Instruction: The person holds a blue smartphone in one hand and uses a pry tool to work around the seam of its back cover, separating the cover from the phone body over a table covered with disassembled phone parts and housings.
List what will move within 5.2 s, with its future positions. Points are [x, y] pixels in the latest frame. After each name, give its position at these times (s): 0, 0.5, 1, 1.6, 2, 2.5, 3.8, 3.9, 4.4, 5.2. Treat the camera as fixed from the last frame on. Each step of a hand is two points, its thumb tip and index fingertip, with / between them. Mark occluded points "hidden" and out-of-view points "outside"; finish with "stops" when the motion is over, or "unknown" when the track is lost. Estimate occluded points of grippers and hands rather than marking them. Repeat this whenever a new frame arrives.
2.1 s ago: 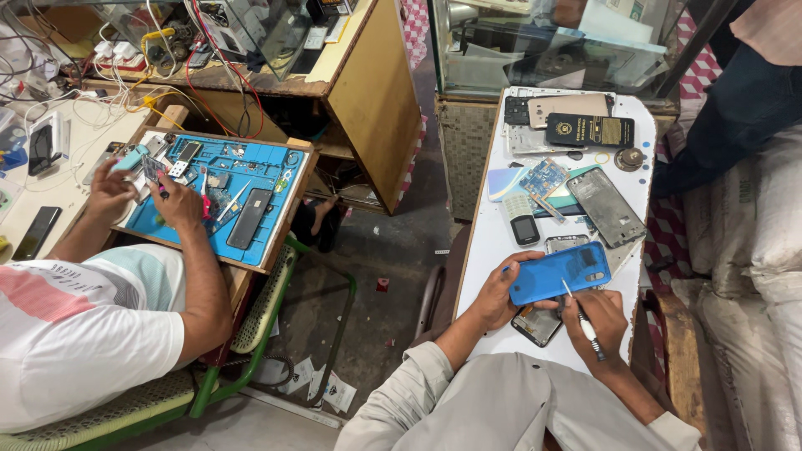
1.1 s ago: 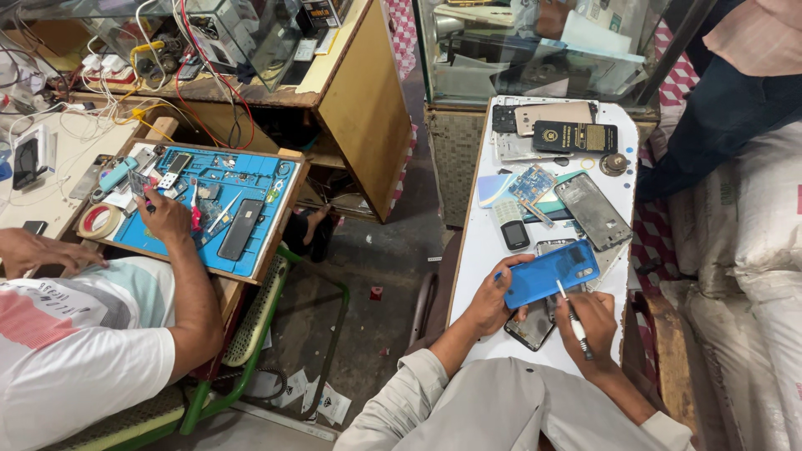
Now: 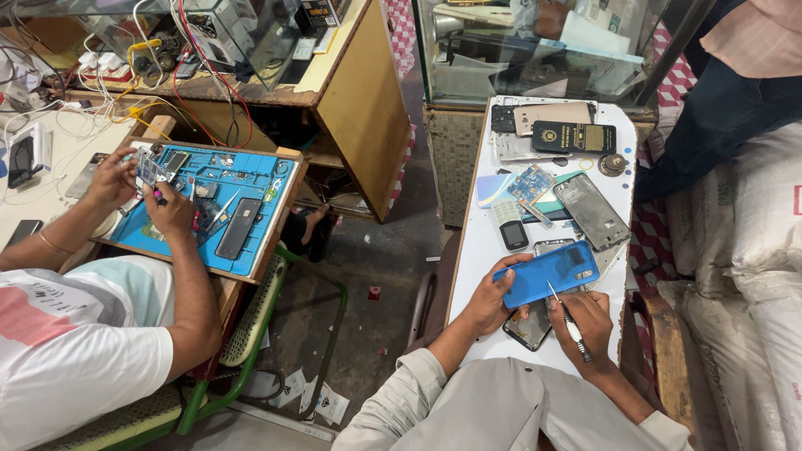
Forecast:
black and white pry tool: [570, 323] [566, 327] [569, 326] [574, 326] [564, 329] [574, 324] [587, 326] [591, 327] [631, 326] [612, 325]
right hand: [551, 303]/[553, 303] [548, 307]/[552, 306] [552, 304]/[556, 306] [556, 303]/[558, 302] [546, 308]/[550, 309] [556, 302]/[558, 304] [573, 297]/[573, 298] [578, 298]/[573, 296] [625, 296]/[631, 272] [597, 292]/[593, 284]

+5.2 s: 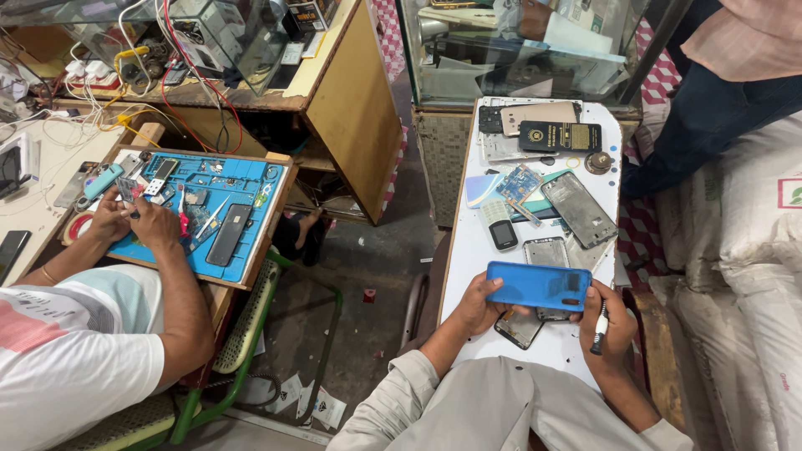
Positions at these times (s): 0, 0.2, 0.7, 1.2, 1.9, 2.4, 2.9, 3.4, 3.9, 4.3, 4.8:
left hand: [502, 274]/[524, 270] [512, 284]/[526, 273] [512, 279]/[528, 259] [501, 274]/[527, 258] [486, 267]/[527, 258] [483, 270]/[526, 259] [474, 265]/[529, 258] [482, 264]/[528, 258] stops

